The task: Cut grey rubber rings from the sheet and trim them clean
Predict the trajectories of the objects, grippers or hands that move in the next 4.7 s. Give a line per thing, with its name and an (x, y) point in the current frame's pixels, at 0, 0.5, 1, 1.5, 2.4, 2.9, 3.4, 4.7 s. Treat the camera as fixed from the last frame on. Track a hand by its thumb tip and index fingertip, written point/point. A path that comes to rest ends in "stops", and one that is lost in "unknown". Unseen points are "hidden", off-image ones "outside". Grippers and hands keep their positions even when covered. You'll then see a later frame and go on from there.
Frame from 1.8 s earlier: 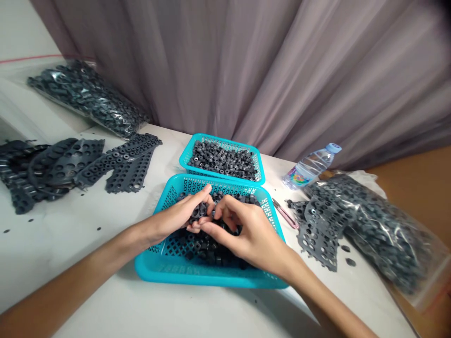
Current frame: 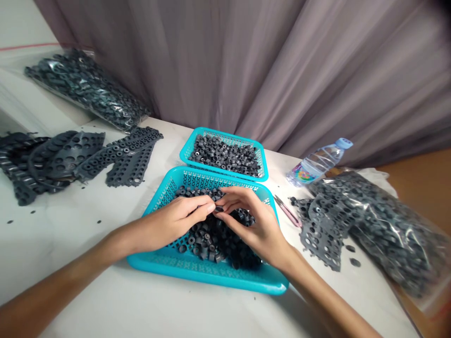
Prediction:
left hand: (218, 205)/(214, 221) (217, 203)/(210, 218) (218, 203)/(215, 215) (215, 200)/(202, 217) (216, 201)/(207, 219) (219, 206)/(215, 219) (219, 204)/(215, 218) (217, 201)/(218, 216)
right hand: (222, 215)/(221, 192) (223, 215)/(221, 192) (223, 216)/(221, 192) (223, 213)/(222, 194) (223, 213)/(222, 198) (223, 213)/(221, 198) (223, 211)/(218, 202) (227, 204)/(218, 206)

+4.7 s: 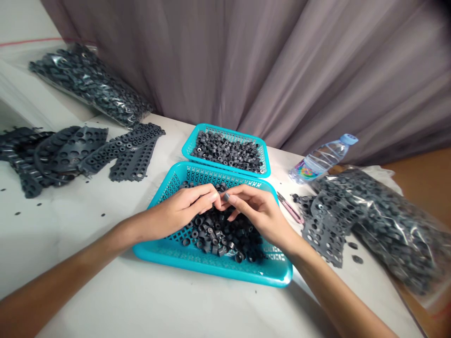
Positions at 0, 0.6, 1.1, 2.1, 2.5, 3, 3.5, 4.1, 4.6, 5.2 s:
large teal plastic basket: (214, 225) (214, 225) (214, 225) (214, 225) (214, 225) (214, 225) (214, 225) (213, 226) (216, 220) (217, 213)
handful of grey rubber rings: hidden hidden hidden hidden (205, 210) (204, 215) (203, 225) (204, 218) (205, 203) (197, 193)
small grey rubber ring: hidden hidden hidden hidden hidden hidden hidden hidden (218, 201) (225, 190)
left hand: (219, 195)/(220, 210) (219, 193)/(217, 211) (222, 195)/(222, 209) (224, 199)/(222, 212) (220, 193)/(213, 215) (218, 192)/(213, 223) (223, 206)/(227, 209) (232, 225)/(231, 220) (229, 220)/(218, 213) (221, 200)/(202, 199)
right hand: (229, 197)/(220, 200) (229, 195)/(224, 206) (227, 198)/(225, 210) (227, 199)/(224, 202) (231, 191)/(233, 197) (230, 195)/(236, 198) (220, 223)/(212, 217) (222, 219)/(209, 213) (224, 206)/(219, 204) (227, 193)/(227, 194)

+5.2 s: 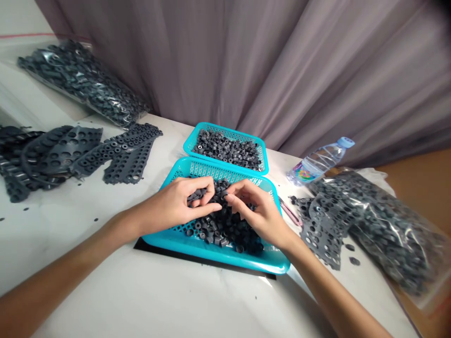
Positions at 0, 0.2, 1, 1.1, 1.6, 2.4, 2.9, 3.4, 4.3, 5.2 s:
small grey rubber ring: (225, 193) (223, 195) (227, 198) (225, 200) (219, 205) stops
left hand: (221, 204)/(202, 203) (214, 201)/(198, 202) (209, 189)/(213, 199) (212, 192)/(213, 201) (216, 213)/(214, 208) (212, 207)/(212, 204) (213, 207)/(211, 207) (215, 207)/(217, 202) (213, 203)/(217, 202) (214, 202)/(214, 205)
right hand: (227, 197)/(227, 197) (225, 198)/(224, 198) (228, 204)/(233, 205) (227, 206)/(231, 207) (222, 214)/(226, 214) (223, 209)/(215, 202) (223, 206)/(219, 206) (223, 205)/(221, 210) (225, 204)/(221, 205) (227, 207)/(222, 202)

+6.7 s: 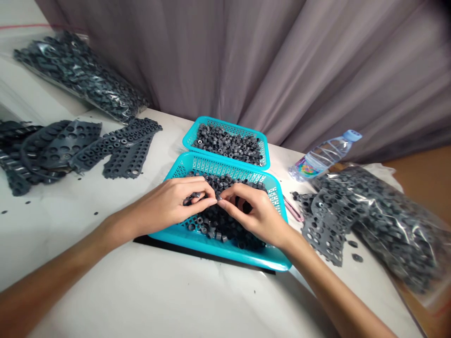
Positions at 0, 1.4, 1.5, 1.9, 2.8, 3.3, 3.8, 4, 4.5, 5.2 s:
handful of grey rubber rings: (192, 198) (203, 213) (203, 215) (198, 206) (195, 203) (194, 202) (192, 195) stops
left hand: (213, 200)/(211, 204) (206, 213)/(210, 213) (206, 214)/(209, 214) (213, 206)/(214, 211) (215, 205)/(206, 212) (216, 206)/(210, 208) (215, 202)/(207, 202) (215, 200)/(211, 195) (217, 195)/(215, 201) (217, 195)/(216, 205)
right hand: (220, 203)/(219, 202) (216, 218)/(209, 215) (216, 219)/(212, 219) (222, 202)/(221, 204) (222, 207)/(213, 202) (222, 203)/(218, 201) (222, 201)/(220, 201) (222, 200)/(221, 201) (219, 205)/(220, 197) (220, 204)/(218, 200)

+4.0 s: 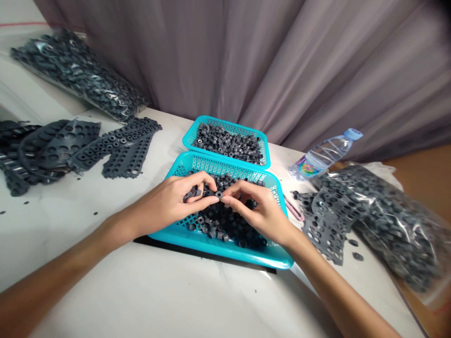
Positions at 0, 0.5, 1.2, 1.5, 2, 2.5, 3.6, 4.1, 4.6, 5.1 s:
left hand: (216, 200)/(212, 194) (218, 195)/(216, 201) (218, 194)/(216, 205) (218, 198)/(216, 203) (218, 199)/(215, 201) (217, 203)/(215, 203) (217, 202)/(215, 204) (218, 203)/(214, 205) (217, 202)/(213, 204) (217, 211)/(211, 207)

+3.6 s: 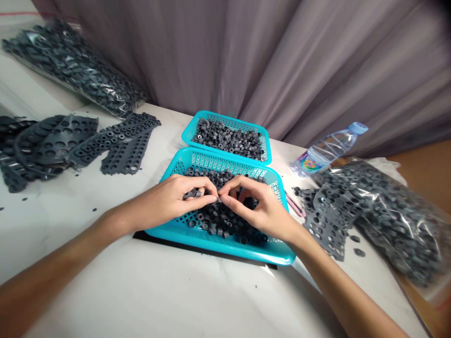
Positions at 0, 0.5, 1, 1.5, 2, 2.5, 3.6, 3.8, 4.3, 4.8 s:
handful of grey rubber rings: (192, 193) (192, 195) (193, 193) (193, 195) (193, 194) (193, 192) hidden hidden (203, 191) (202, 198)
left hand: (217, 197)/(215, 200) (218, 199)/(214, 201) (216, 197)/(213, 200) (217, 207)/(211, 202) (216, 201)/(210, 201) (215, 196)/(212, 197) (210, 192)/(229, 175) (216, 196)/(232, 178) (218, 194)/(216, 184) (220, 199)/(218, 196)
right hand: (222, 201)/(220, 197) (222, 204)/(221, 197) (223, 204)/(218, 200) (222, 201)/(218, 198) (220, 202)/(219, 198) (224, 192)/(223, 196) (212, 194)/(214, 195) (214, 190)/(219, 198) (227, 189)/(229, 192) (224, 196)/(225, 188)

